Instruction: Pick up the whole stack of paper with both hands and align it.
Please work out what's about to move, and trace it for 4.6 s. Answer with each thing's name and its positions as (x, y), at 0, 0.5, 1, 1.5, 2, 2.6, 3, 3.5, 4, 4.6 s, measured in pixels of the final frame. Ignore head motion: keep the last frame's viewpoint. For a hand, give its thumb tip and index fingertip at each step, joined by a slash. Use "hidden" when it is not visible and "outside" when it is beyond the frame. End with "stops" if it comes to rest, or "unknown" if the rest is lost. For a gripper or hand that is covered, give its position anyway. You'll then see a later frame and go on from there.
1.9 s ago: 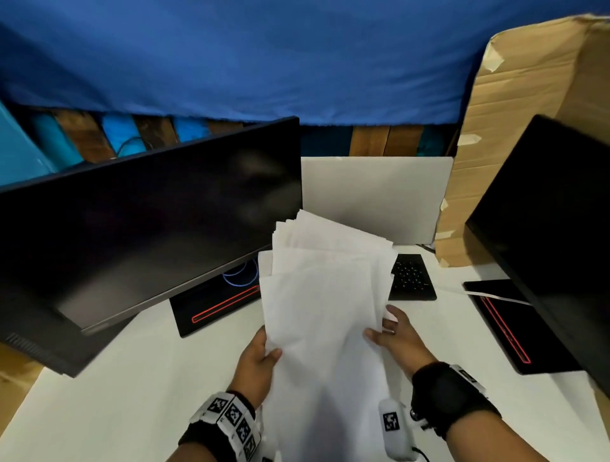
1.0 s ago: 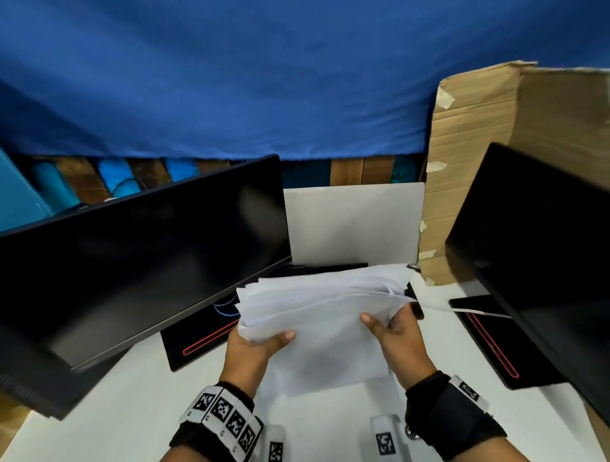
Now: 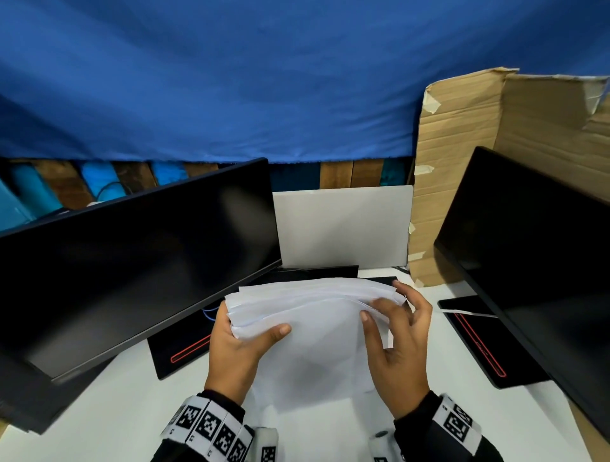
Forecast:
stack of white paper: (316, 343) (320, 330) (315, 345) (313, 349) (319, 344) (317, 342) (322, 344) (322, 348) (317, 311) (316, 344)
left hand: (290, 335)/(260, 295) (277, 316)/(271, 300) (284, 330)/(258, 299) (291, 333)/(268, 310) (298, 329)/(262, 299) (237, 313)/(250, 317) (271, 338)/(250, 293) (280, 336)/(273, 336) (261, 310)/(249, 285) (275, 325)/(255, 294)
right hand: (363, 314)/(364, 304) (377, 303)/(392, 299) (397, 318)/(394, 314) (385, 311)/(369, 284) (374, 312)/(382, 289) (382, 310)/(379, 287) (368, 313)/(391, 288) (354, 326)/(369, 309) (361, 312)/(372, 281) (361, 319)/(375, 286)

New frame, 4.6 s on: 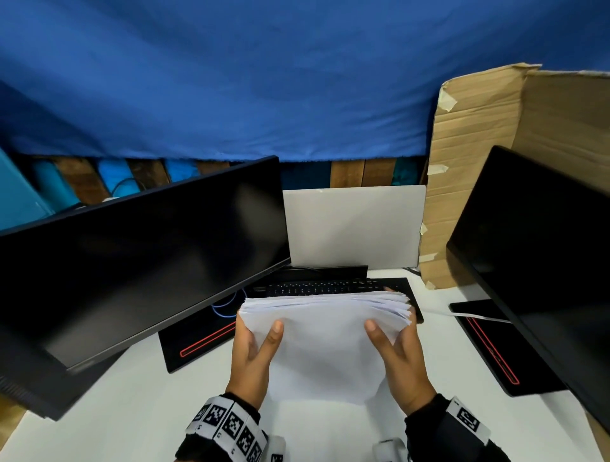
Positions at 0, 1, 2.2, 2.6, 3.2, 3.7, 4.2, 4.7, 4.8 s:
stack of white paper: (324, 345) (324, 338) (318, 338) (318, 336) (318, 335) (316, 336) (310, 340) stops
left hand: (283, 324)/(264, 293) (274, 327)/(278, 306) (267, 327)/(268, 303) (267, 328)/(267, 302) (268, 325)/(267, 305) (259, 324)/(262, 309) (259, 331)/(263, 312) (259, 335)/(264, 312) (260, 336)/(265, 313)
right hand: (370, 321)/(385, 288) (374, 317)/(374, 312) (389, 297)/(375, 304) (380, 301)/(368, 278) (369, 310)/(384, 282) (367, 311)/(367, 307) (359, 317)/(362, 301) (354, 338)/(366, 303) (359, 333)/(368, 303)

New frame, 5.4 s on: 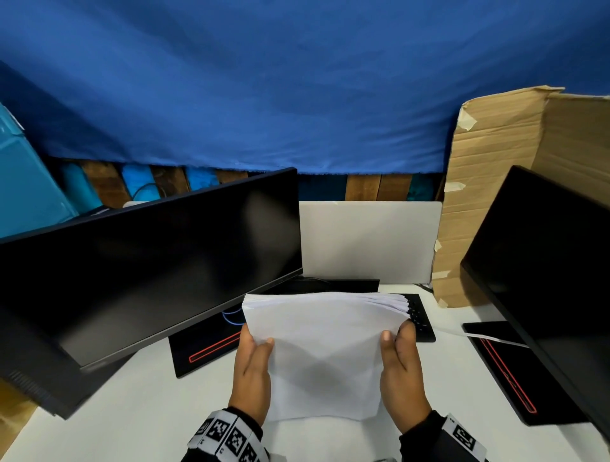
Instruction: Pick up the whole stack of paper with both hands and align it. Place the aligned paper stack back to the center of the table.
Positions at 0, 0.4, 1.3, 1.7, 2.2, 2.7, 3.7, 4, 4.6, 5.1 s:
stack of white paper: (325, 352) (325, 354) (338, 371) (331, 368) (331, 361) (325, 365) (327, 369) (327, 375) (325, 370) (326, 370)
left hand: (273, 341)/(276, 313) (271, 341)/(274, 312) (305, 332)/(306, 312) (261, 349)/(261, 331) (257, 355)/(256, 336) (256, 381)/(248, 394) (243, 377)/(247, 378) (244, 376)/(245, 379) (243, 376)/(245, 381) (242, 370)/(248, 378)
right hand: (385, 332)/(382, 336) (380, 331)/(391, 333) (362, 335)/(359, 340) (399, 349)/(410, 339) (401, 361)/(432, 375) (398, 366)/(415, 370) (410, 365)/(415, 376) (408, 372)/(412, 377) (409, 368)/(412, 375) (409, 362)/(412, 357)

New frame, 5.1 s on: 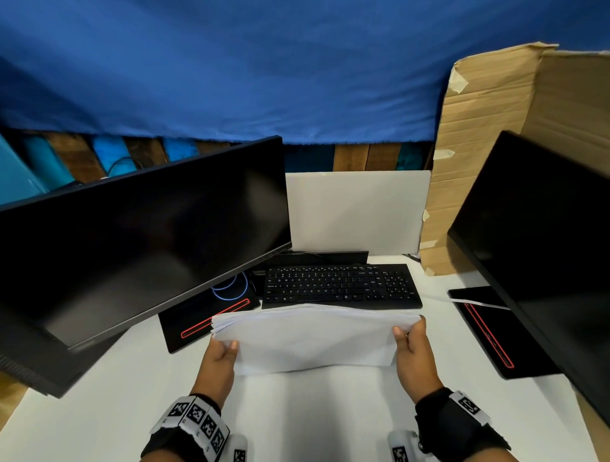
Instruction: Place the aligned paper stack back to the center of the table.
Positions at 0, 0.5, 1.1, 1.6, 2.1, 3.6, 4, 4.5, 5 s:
stack of white paper: (316, 338) (315, 340) (317, 343) (314, 346) (321, 339) (327, 321) (326, 324) (324, 318) (322, 319)
left hand: (234, 343)/(240, 350) (233, 349)/(235, 359) (233, 348)/(234, 356) (233, 346)/(236, 355) (237, 347)/(244, 338) (262, 275)/(268, 258) (261, 287)/(271, 280) (262, 302)/(273, 289) (268, 328)/(274, 331)
right hand: (397, 327)/(400, 322) (390, 336)/(389, 337) (398, 333)/(402, 340) (385, 326)/(386, 321) (281, 346)/(275, 334) (397, 272)/(383, 269) (400, 280)/(385, 283) (387, 293)/(377, 288) (367, 329)/(366, 320)

